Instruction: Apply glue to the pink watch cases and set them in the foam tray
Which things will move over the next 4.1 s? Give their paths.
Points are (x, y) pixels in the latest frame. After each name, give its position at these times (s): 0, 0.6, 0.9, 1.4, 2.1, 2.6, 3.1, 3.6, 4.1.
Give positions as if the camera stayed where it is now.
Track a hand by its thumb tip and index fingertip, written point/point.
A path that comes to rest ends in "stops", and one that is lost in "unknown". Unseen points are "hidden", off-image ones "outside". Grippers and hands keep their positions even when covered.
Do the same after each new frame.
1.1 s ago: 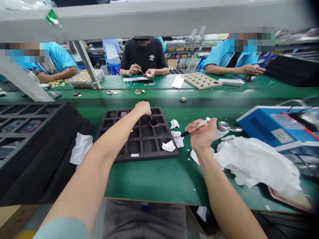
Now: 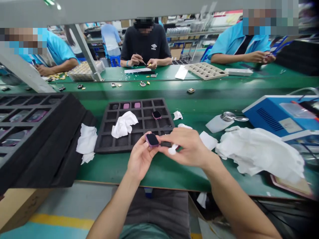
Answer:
black glue syringe with white plunger: (174, 147) (162, 153) (162, 121) (189, 112) (172, 137) (170, 138) stops
pink watch case with black screen: (153, 139) (152, 153) (150, 152) (157, 152) (160, 153) stops
clear protective screen film: (153, 139) (152, 152) (155, 130) stops
left hand: (150, 143)/(150, 135) (148, 153)/(151, 143) (145, 151)/(148, 143) (162, 159)/(154, 147) (163, 158)/(156, 145) stops
right hand: (162, 146)/(158, 140) (160, 148)/(158, 153) (157, 127)/(162, 132) (183, 100)/(183, 105) (216, 116)/(201, 136) (204, 111)/(197, 136) (203, 115)/(198, 137) (201, 114)/(197, 137) (196, 115)/(195, 136)

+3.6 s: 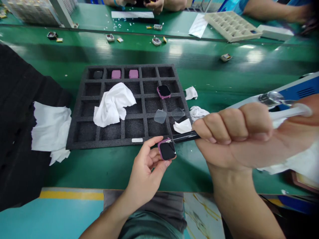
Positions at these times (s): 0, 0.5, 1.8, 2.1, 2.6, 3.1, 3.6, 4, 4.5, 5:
black glue syringe with white plunger: (191, 136) (190, 136) (185, 142) (185, 143) (184, 147) (185, 147) (187, 147) (190, 145) (196, 142) (198, 141)
pink watch case with black screen: (167, 150) (167, 150) (166, 149) (165, 148) (162, 146) stops
left hand: (172, 159)/(163, 140) (172, 159)/(164, 140) (171, 159)/(161, 139) (170, 158)/(160, 138) (170, 157)/(157, 137) stops
right hand: outside/(252, 138) outside/(251, 138) outside/(250, 141) (318, 97)/(250, 141) (308, 94)/(249, 140) (295, 98)/(245, 145) (294, 96)/(254, 140) (300, 94)/(261, 136) outside/(264, 135) outside/(274, 134)

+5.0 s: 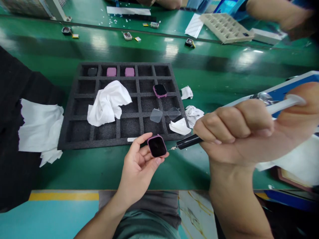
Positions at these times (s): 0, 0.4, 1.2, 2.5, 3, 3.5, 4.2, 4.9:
black glue syringe with white plunger: (193, 140) (194, 133) (188, 135) (194, 133) (192, 133) (193, 132) (196, 132) (196, 132)
pink watch case with black screen: (158, 146) (162, 150) (164, 151) (161, 150) (164, 151) (163, 151) (161, 150) (160, 149)
left hand: (164, 156)/(151, 136) (167, 159)/(159, 140) (167, 160)/(161, 140) (166, 159)/(158, 139) (168, 160)/(161, 140) (166, 160)/(160, 141) (166, 159)/(157, 139) (166, 158)/(156, 138)
right hand: outside/(264, 133) outside/(260, 133) outside/(249, 133) (307, 93)/(254, 128) (313, 97)/(254, 130) (312, 95)/(254, 128) outside/(264, 127) outside/(263, 127)

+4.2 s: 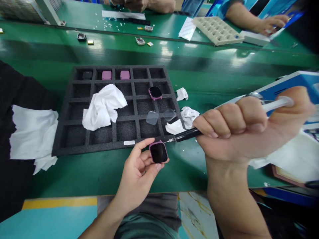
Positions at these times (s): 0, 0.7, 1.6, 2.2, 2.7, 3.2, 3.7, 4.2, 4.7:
black glue syringe with white plunger: (192, 133) (192, 134) (192, 136) (192, 137) (192, 139) (191, 140) (191, 141) (191, 144) (253, 99)
left hand: (164, 161)/(154, 142) (163, 161)/(153, 141) (163, 160)/(153, 140) (164, 159)/(152, 139) (164, 158)/(152, 139) (163, 158)/(151, 138) (164, 159)/(151, 138) (163, 158)/(150, 138) (155, 153)/(153, 140)

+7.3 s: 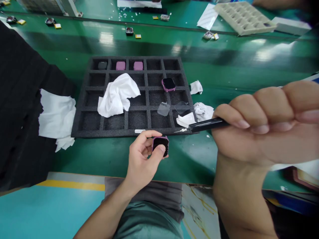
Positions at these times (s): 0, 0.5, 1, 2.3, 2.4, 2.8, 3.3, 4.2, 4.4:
black glue syringe with white plunger: hidden (196, 130) (193, 131) (192, 132) (192, 132) (191, 133) (190, 134) stops
pink watch case with black screen: (160, 146) (169, 142) stops
left hand: (167, 144)/(162, 138) (174, 154)/(168, 132) (174, 153)/(169, 133) stops

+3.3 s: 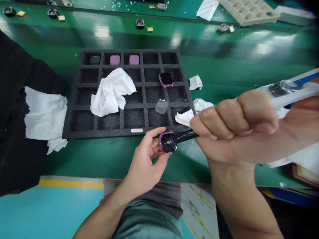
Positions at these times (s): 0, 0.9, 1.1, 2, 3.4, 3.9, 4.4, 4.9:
pink watch case with black screen: (168, 141) (168, 141) (168, 141) (167, 141) (168, 141) (168, 142) (163, 147) (164, 149)
left hand: (172, 152)/(166, 131) (171, 151)/(166, 131) (170, 151)/(166, 130) (171, 151)/(165, 130) (171, 152)/(166, 130) (171, 152)/(166, 130) (166, 148)/(165, 138) (166, 149)/(168, 141)

